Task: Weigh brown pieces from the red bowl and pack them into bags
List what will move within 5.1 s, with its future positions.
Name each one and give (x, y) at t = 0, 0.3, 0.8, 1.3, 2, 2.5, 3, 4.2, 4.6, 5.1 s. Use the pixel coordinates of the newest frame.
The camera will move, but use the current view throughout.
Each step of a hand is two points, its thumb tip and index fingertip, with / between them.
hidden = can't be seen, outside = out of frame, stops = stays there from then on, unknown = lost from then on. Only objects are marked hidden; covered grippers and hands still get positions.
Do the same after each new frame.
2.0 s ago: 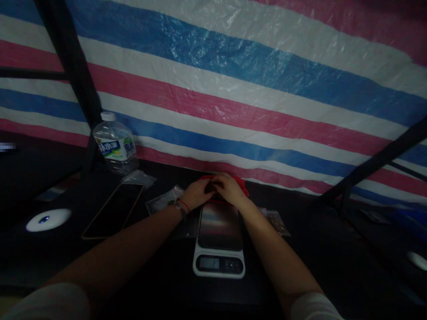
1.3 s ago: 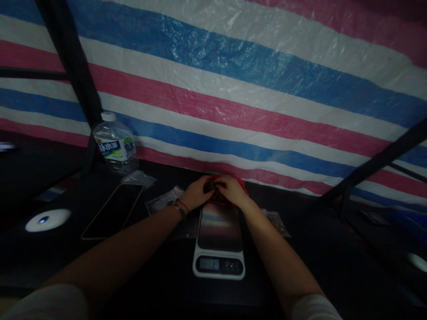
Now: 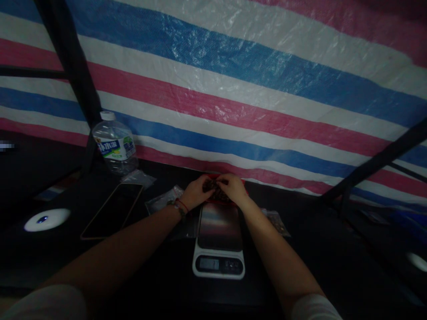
small metal cup: (208, 186) (208, 185) (207, 185) (208, 186) (224, 228) (224, 228) (224, 228) (224, 228) (225, 228) (224, 190)
small clear plastic bag: (185, 228) (185, 228) (185, 228) (185, 228) (185, 228) (185, 228) (190, 233) (208, 193) stops
left hand: (213, 191)/(213, 181) (213, 191)/(213, 178) (213, 190)/(213, 177) (212, 191)/(218, 177) (227, 221)/(235, 208) unknown
right hand: (220, 183)/(215, 181) (219, 182)/(215, 179) (217, 182)/(215, 183) (225, 182)/(220, 184) (212, 196)/(209, 197) (216, 194)/(212, 193) (217, 190)/(213, 190) (212, 197)/(208, 192) (232, 239)/(218, 219) (225, 196)/(215, 186)

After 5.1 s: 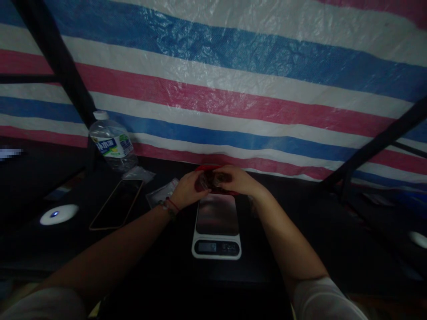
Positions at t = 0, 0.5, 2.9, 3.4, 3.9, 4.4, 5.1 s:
small metal cup: (219, 180) (212, 179) (214, 202) stops
small clear plastic bag: (203, 182) (202, 182) (191, 182) (190, 182) (191, 182) (191, 181) (184, 177)
left hand: (209, 190)/(207, 172) (210, 190)/(207, 174) (191, 172)/(194, 167) (191, 171)/(194, 167) (193, 172)/(195, 167) (193, 172)/(195, 167) (182, 163)/(187, 162)
right hand: (219, 185)/(210, 177) (209, 185)/(208, 177) (218, 186)/(214, 186) (218, 187)/(213, 188) (213, 201)/(210, 202) (230, 200)/(223, 200) (219, 194)/(215, 195)

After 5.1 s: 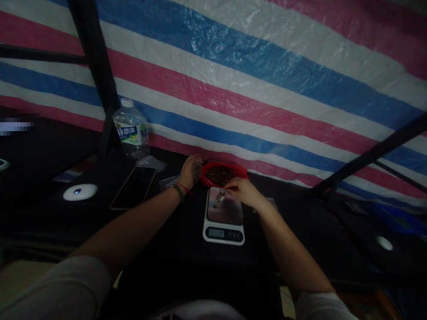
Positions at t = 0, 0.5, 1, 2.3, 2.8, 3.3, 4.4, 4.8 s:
small clear plastic bag: (197, 170) (193, 167) hidden (204, 177) stops
right hand: (227, 188)/(224, 189) (217, 206)/(219, 207) (200, 199)/(200, 197) (213, 182)/(206, 176) (218, 181)/(212, 180) (216, 179)/(211, 180) (226, 184)/(221, 185) (224, 194)/(220, 195)

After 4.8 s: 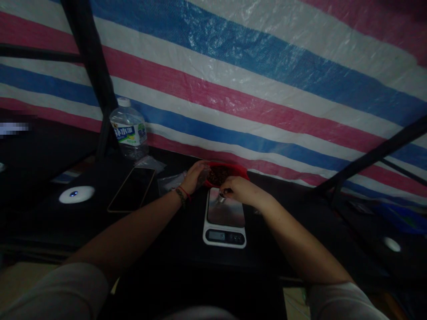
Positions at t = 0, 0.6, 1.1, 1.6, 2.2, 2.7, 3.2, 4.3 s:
right hand: (225, 194)/(220, 196) (222, 194)/(217, 191) (225, 207)/(224, 207) (224, 195)/(223, 193) (222, 203)/(221, 192) (225, 185)/(221, 179) (226, 183)/(221, 181) (224, 197)/(219, 201)

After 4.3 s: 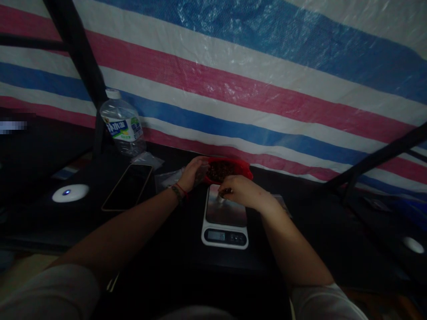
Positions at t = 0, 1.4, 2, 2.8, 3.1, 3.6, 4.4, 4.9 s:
right hand: (224, 195)/(219, 198) (223, 181)/(219, 178) (229, 178)/(224, 176) (226, 193)/(221, 196) (226, 195)/(221, 195) (227, 189)/(221, 191) (227, 187)/(221, 189) (234, 173)/(228, 173)

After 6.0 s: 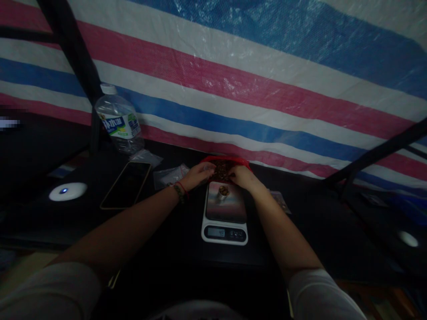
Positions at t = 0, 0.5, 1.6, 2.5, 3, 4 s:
right hand: (232, 178)/(227, 178) (232, 175)/(227, 175) (230, 181)/(225, 184) (234, 188)/(230, 185) (231, 192)/(229, 191) (236, 176)/(231, 176)

